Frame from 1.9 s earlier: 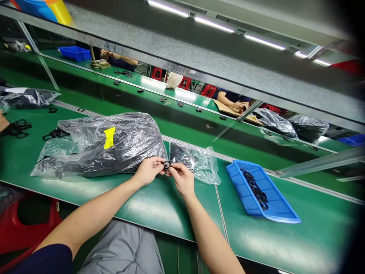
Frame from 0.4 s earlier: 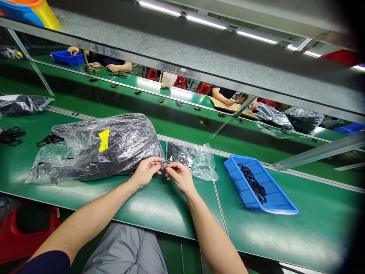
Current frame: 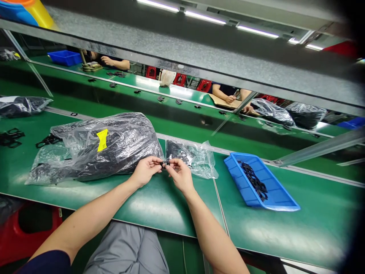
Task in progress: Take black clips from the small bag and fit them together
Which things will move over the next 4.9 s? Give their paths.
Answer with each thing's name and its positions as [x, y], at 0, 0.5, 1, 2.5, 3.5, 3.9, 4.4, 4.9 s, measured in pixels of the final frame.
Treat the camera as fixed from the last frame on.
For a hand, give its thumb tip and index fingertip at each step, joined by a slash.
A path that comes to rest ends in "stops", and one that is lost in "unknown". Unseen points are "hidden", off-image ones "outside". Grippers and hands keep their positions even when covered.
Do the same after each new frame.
right hand: [166, 166]/[169, 162] [174, 162]/[175, 164] [167, 164]/[169, 168] [168, 167]/[170, 164] [166, 172]/[168, 170] [166, 172]/[166, 170] [168, 167]/[170, 162] [169, 165]/[169, 161]

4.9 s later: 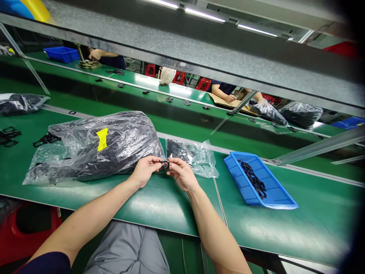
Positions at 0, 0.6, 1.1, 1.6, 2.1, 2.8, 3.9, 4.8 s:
right hand: [170, 164]/[170, 161] [169, 166]/[170, 162] [167, 172]/[161, 171] [166, 165]/[166, 166] [166, 167]/[166, 167] [168, 168]/[165, 167] [166, 167]/[167, 166] [165, 168]/[166, 168]

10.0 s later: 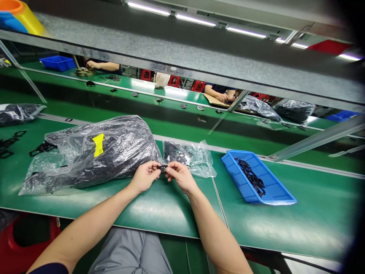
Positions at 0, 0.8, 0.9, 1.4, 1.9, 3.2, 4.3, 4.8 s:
black plastic clip assembly: [163, 168] [167, 165] [187, 157] hidden hidden hidden hidden hidden
small black clip insert: hidden hidden hidden hidden hidden [194, 157] [187, 158] [185, 159]
left hand: [161, 171]/[162, 167] [162, 168]/[160, 165] [161, 167]/[160, 164] [162, 170]/[161, 169] [162, 173]/[162, 172] [53, 160]/[53, 153] [81, 164]/[80, 163] [75, 162]/[76, 159]
right hand: [166, 168]/[167, 169] [175, 164]/[176, 164] [191, 154]/[191, 155] [232, 150]/[227, 152] [183, 163]/[181, 159] [195, 153]/[197, 150] [187, 155]/[188, 153] [185, 156]/[187, 153]

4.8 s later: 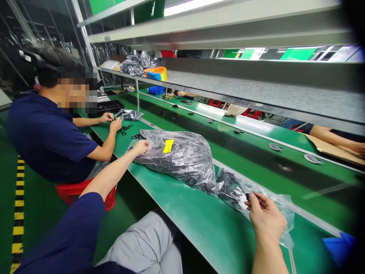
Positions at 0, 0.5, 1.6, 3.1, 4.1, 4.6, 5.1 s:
small black clip insert: [248, 196] [249, 196] [245, 194] [222, 187] stops
black plastic clip frame: hidden [145, 143] [148, 143] [219, 188] [222, 186] stops
left hand: [150, 149]/[151, 148] [147, 145]/[148, 145] [151, 137]/[151, 138] [223, 188]/[220, 189] [223, 184]/[221, 180] [222, 181]/[221, 179] [224, 187]/[225, 184]
right hand: [249, 192]/[252, 191] [250, 191]/[252, 191] [246, 190]/[246, 190] [226, 195]/[219, 192] [230, 192]/[228, 185] [232, 187]/[233, 191] [230, 188]/[231, 192]

